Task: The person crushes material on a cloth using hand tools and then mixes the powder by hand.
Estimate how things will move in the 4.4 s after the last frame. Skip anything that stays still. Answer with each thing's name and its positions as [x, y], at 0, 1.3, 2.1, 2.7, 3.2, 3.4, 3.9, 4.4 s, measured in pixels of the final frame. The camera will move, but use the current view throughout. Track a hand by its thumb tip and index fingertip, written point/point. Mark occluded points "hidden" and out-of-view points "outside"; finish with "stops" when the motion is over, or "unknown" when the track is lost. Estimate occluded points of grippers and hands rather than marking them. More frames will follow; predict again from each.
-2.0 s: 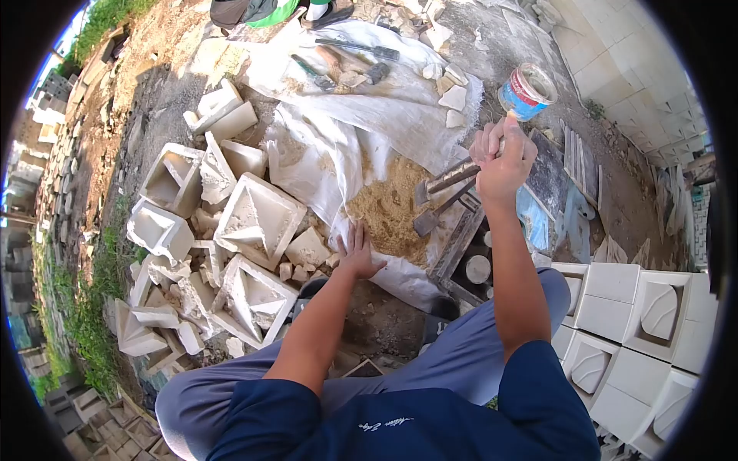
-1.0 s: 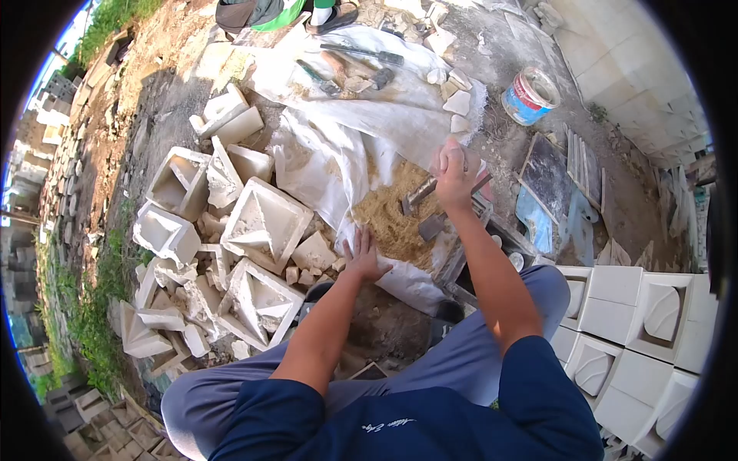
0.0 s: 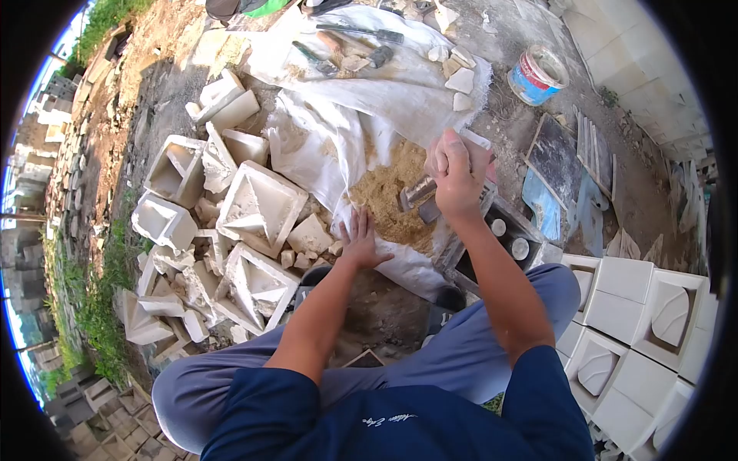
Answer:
long metal tamping tool with a square head: [427, 187] [423, 186] [418, 203] [419, 199] [423, 206] [435, 213] [439, 220] [435, 219]
right hand: [455, 128]/[449, 165] [462, 138]/[462, 180] [474, 163]/[461, 199] [463, 155]/[455, 187] [475, 165]/[464, 197] [504, 178]/[487, 209] [492, 191]/[478, 218] [479, 181]/[466, 212]

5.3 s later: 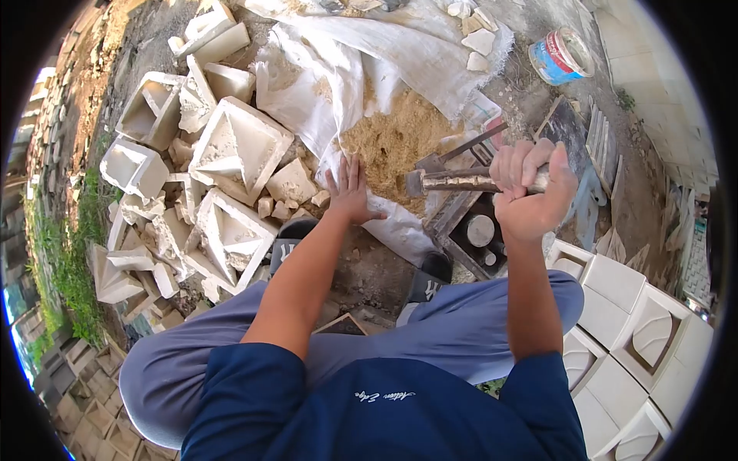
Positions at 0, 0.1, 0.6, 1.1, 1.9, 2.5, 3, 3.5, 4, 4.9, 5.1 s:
long metal tamping tool with a square head: [467, 181] [454, 183] [447, 182] [441, 179] [410, 139] [411, 143] [399, 155] [402, 148] [414, 141] [454, 144] [503, 125]
right hand: [552, 147]/[524, 178] [535, 156]/[512, 182] [514, 143]/[494, 175] [507, 134]/[487, 171] [501, 68]/[481, 113] [504, 79]/[476, 120] [468, 100]/[454, 133] [475, 79]/[456, 118] [493, 71]/[473, 109] [529, 86]/[511, 115] [593, 102]/[572, 117]

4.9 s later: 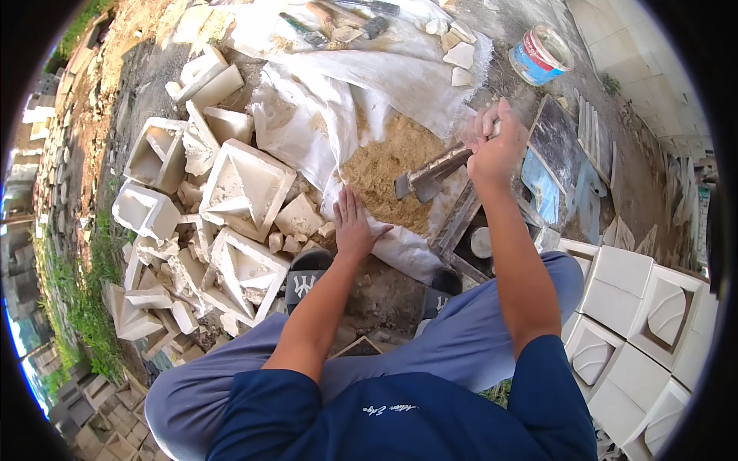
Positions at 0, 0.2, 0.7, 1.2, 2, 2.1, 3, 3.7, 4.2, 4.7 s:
long metal tamping tool with a square head: [442, 166] [485, 140] [499, 119] [502, 123] [500, 126] [500, 126] [494, 126] [433, 134] [424, 140] [418, 139]
left hand: [390, 228]/[354, 191] [379, 204]/[355, 175] [413, 189]/[398, 155] [388, 173]/[386, 161] [390, 163]/[384, 182] [389, 165]/[384, 183] [396, 179]/[390, 173] [388, 192]/[380, 174] [385, 191]/[377, 172] [381, 189]/[375, 169]
right hand: [503, 98]/[490, 129] [568, 100]/[549, 120] [567, 104]/[550, 121] [557, 102]/[542, 120] [554, 106]/[540, 122] [554, 105]/[539, 122] [552, 79]/[539, 109] [491, 81]/[480, 113] [478, 93]/[472, 124] [465, 91]/[459, 120]

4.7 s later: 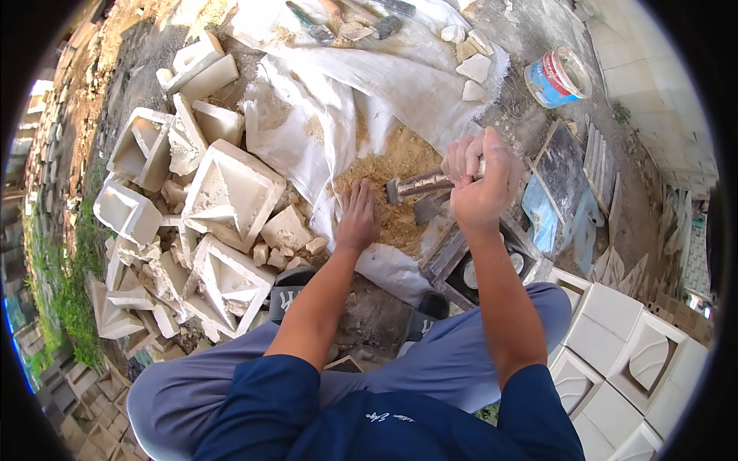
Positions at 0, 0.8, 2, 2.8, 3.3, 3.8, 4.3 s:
long metal tamping tool with a square head: [429, 183] [426, 176] [450, 173] [449, 171] [429, 166] [435, 162] [427, 157]
left hand: [376, 207]/[372, 186] [375, 209]/[369, 184] [393, 210]/[384, 187] [378, 205]/[372, 184] [360, 200]/[351, 167] [355, 203]/[349, 166] unknown
right hand: [493, 135]/[480, 166] [488, 120]/[476, 157] [518, 122]/[498, 154] [516, 128]/[496, 160] [496, 131]/[476, 168] [546, 142]/[507, 173] [521, 130]/[488, 166]

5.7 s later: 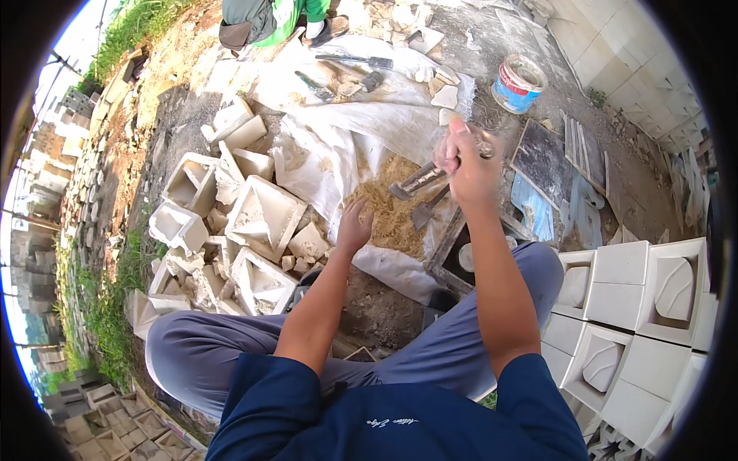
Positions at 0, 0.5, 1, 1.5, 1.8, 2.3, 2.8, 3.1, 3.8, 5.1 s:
long metal tamping tool with a square head: [427, 176] [392, 177] [376, 165] [365, 154] [367, 161] [358, 159] [352, 162] [356, 162] [378, 170] [373, 168]
left hand: [371, 213]/[366, 197] [403, 198]/[399, 180] [400, 158]/[391, 176] [384, 146]/[382, 162] [384, 156]/[379, 170] [379, 148]/[372, 162] [381, 153]/[371, 166] [380, 152]/[369, 167] [398, 164]/[391, 175] [389, 162]/[389, 171]
right hand: [446, 127]/[447, 152] [379, 163]/[378, 170] [424, 232]/[436, 218] [432, 234]/[436, 227] stops

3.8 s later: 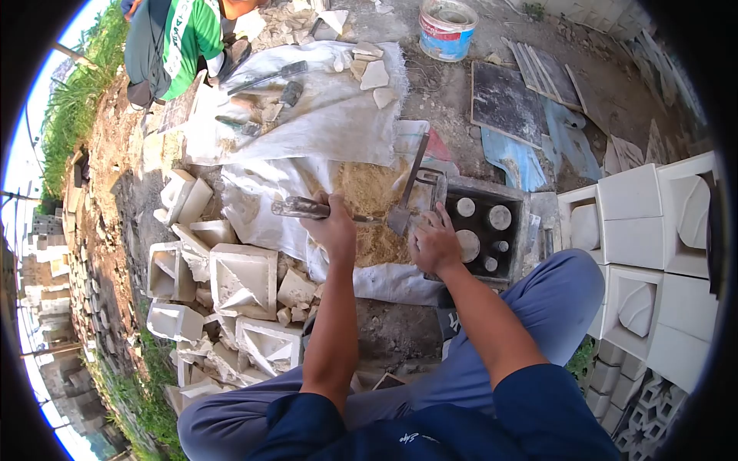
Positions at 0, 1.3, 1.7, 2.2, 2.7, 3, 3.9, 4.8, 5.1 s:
long metal tamping tool with a square head: [317, 211] [314, 207] [317, 209] [320, 202] [294, 224] [296, 219] [301, 207] [323, 215] [298, 205]
left hand: [336, 193]/[333, 211] [329, 192]/[332, 204] [331, 193]/[331, 207] [331, 196]/[331, 209] [324, 208]/[319, 220] [316, 205]/[314, 223] [331, 189]/[327, 202] [333, 198]/[332, 214] [321, 184]/[316, 196]

